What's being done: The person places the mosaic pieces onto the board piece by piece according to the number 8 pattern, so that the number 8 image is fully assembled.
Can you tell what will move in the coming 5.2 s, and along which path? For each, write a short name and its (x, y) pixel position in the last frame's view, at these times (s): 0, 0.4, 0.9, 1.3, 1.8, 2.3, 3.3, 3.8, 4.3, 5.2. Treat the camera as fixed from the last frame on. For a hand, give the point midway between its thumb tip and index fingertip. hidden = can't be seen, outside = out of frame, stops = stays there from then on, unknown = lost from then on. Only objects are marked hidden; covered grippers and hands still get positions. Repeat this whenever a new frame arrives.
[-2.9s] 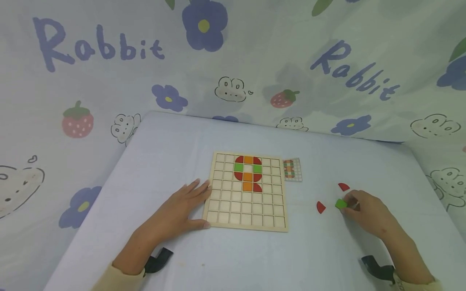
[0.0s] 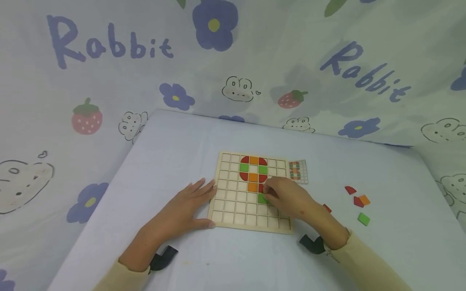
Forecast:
red quarter-circle mosaic piece: (328, 209) (328, 209) (328, 209) (328, 209) (328, 209) (328, 209) (329, 211) (326, 211) (311, 209) (265, 209)
right hand: (257, 199) (256, 200) (259, 202) (270, 209) (304, 213) (322, 214) (322, 216) (322, 216) (307, 211) (261, 208)

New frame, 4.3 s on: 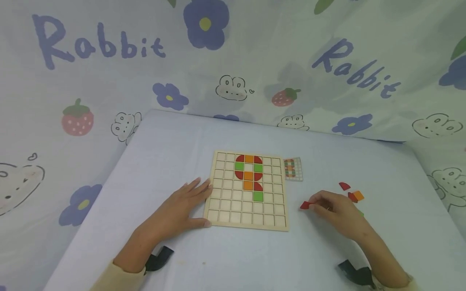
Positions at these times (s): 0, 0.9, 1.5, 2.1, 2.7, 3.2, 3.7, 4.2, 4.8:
red quarter-circle mosaic piece: (305, 206) (260, 207) stops
right hand: (302, 208) (256, 206) (251, 208) (251, 210) (258, 210) (301, 200) (345, 197) (354, 200) (359, 203)

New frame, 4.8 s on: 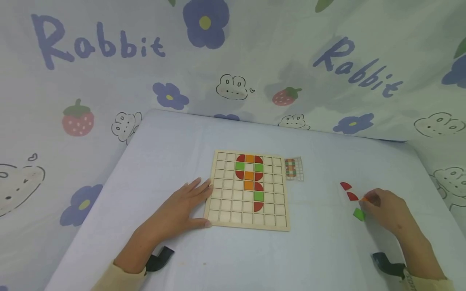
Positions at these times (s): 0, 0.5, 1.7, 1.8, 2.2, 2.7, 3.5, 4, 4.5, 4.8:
orange square mosaic piece: (365, 200) (367, 206) (285, 202) (276, 203) (252, 205) (248, 206) stops
right hand: (360, 202) (365, 208) (280, 208) (270, 208) (247, 209) (244, 210) (265, 208) (320, 198) (349, 198) (350, 199)

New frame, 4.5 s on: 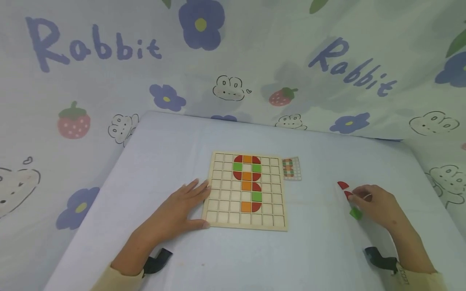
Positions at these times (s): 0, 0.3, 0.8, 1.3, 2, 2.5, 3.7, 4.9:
red quarter-circle mosaic piece: (348, 195) (349, 194) (350, 194) (341, 194) (280, 192) (245, 186) (236, 187) (237, 186)
right hand: (346, 196) (347, 198) (348, 199) (339, 195) (272, 190) (238, 182) (230, 185) (335, 202)

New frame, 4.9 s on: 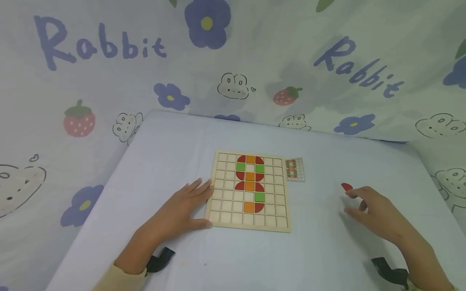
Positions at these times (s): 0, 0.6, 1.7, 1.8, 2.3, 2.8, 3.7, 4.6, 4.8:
green square mosaic piece: hidden (360, 215) (315, 202) (306, 200) (258, 195) (239, 194) stops
right hand: (339, 204) (357, 218) (312, 207) (302, 205) (253, 200) (234, 198) (252, 191) (338, 180) (344, 185)

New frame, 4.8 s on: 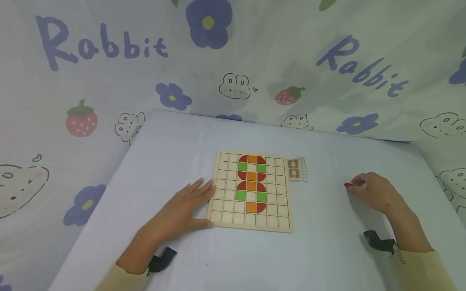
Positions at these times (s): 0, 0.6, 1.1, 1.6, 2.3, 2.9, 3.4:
red quarter-circle mosaic piece: (348, 186) (351, 185) (344, 187) (308, 189) (250, 204) (246, 208) hidden
right hand: (347, 186) (349, 188) (341, 185) (302, 185) (237, 200) (231, 205) (231, 209)

